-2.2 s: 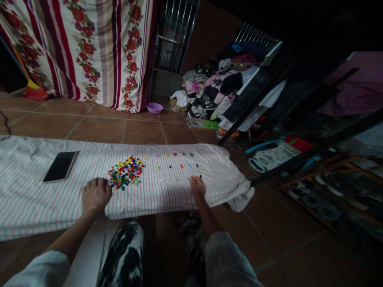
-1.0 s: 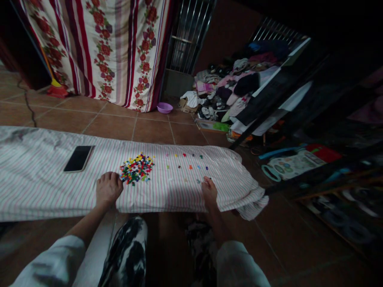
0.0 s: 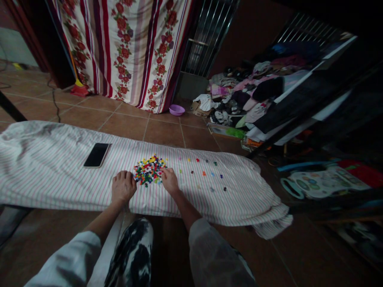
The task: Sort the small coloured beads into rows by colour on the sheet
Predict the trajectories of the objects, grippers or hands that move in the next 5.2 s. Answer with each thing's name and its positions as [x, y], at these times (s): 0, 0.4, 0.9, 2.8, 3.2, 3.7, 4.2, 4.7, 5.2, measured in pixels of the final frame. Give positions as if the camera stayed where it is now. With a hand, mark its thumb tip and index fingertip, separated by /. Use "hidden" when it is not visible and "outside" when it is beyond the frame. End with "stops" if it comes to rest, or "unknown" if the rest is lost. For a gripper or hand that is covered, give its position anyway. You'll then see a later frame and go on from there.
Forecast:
grey bead: hidden hidden [161, 172] [194, 189] [213, 192] [214, 189] [212, 190] hidden hidden
right hand: [163, 174]/[159, 170] [162, 172]/[160, 169] [161, 173]/[158, 169] [196, 191]/[193, 187] [218, 196]/[214, 191] [217, 193]/[212, 188] [214, 195]/[210, 186] [212, 192]/[208, 188] [213, 191]/[210, 188]

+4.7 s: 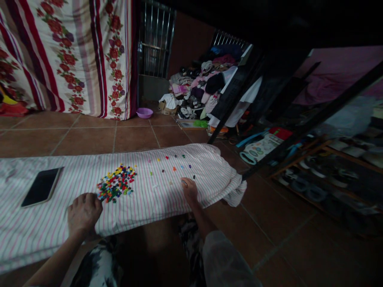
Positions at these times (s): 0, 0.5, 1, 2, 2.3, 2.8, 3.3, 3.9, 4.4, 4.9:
white bead: hidden hidden hidden hidden hidden hidden hidden hidden [123, 181] [157, 185]
right hand: [183, 183]/[180, 180] [183, 182]/[181, 180] [170, 178]/[167, 175] [157, 186]/[152, 182] [153, 188]/[149, 189] [150, 185]/[147, 186] [123, 185]/[119, 184] [119, 181]/[116, 184] [124, 181]/[122, 181] [160, 185]/[155, 183]

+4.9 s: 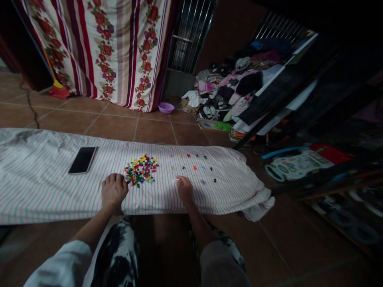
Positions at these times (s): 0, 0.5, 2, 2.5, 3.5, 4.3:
yellow bead: hidden hidden hidden hidden [167, 155] [181, 156]
right hand: [180, 181]/[176, 178] [175, 182]/[172, 180] [179, 180]/[177, 177] [165, 162]/[161, 161] [167, 156]/[165, 156] [185, 157]/[181, 157]

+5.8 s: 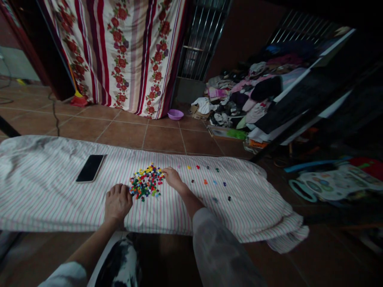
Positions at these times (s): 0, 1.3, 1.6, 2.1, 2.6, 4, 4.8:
yellow bead: hidden [165, 168] [178, 166] [190, 166] [190, 168] hidden [189, 167]
right hand: [166, 173]/[161, 173] [167, 170]/[164, 170] [180, 168]/[176, 167] [194, 168]/[188, 165] [191, 169]/[187, 165] [188, 166]/[184, 164] [148, 177]/[145, 177]

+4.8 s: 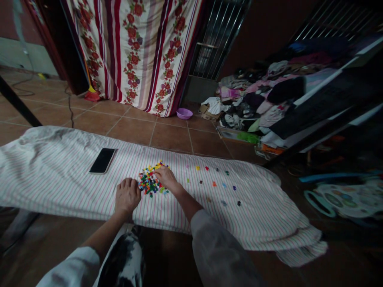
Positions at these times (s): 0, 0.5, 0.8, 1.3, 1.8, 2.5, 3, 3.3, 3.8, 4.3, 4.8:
lime green bead: hidden hidden hidden [151, 167] [172, 172] [190, 181] stops
right hand: [156, 173]/[153, 174] [152, 171]/[151, 171] [153, 171]/[152, 170] [151, 170]/[151, 169] [173, 170]/[170, 172] [192, 183]/[187, 180] [189, 183]/[186, 177] [188, 182]/[185, 178] [188, 182]/[184, 177] [187, 182]/[184, 176] [171, 185]/[168, 185]

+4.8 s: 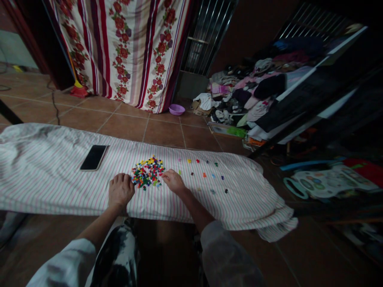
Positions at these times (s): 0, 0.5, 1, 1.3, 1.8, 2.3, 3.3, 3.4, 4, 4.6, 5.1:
lime green bead: [154, 183] [154, 183] [155, 182] [165, 175] [184, 173] [180, 171] stops
dark brown bead: hidden hidden hidden hidden hidden hidden hidden [157, 178] [161, 176] [195, 174] [193, 174]
right hand: [164, 178]/[161, 178] [157, 181]/[155, 182] [157, 181]/[156, 181] [165, 178]/[164, 177] [184, 175]/[182, 173] [183, 174]/[179, 173] [159, 181]/[156, 181] [159, 180]/[156, 181] [162, 180]/[160, 178] [197, 178]/[194, 176] [196, 177]/[193, 176]

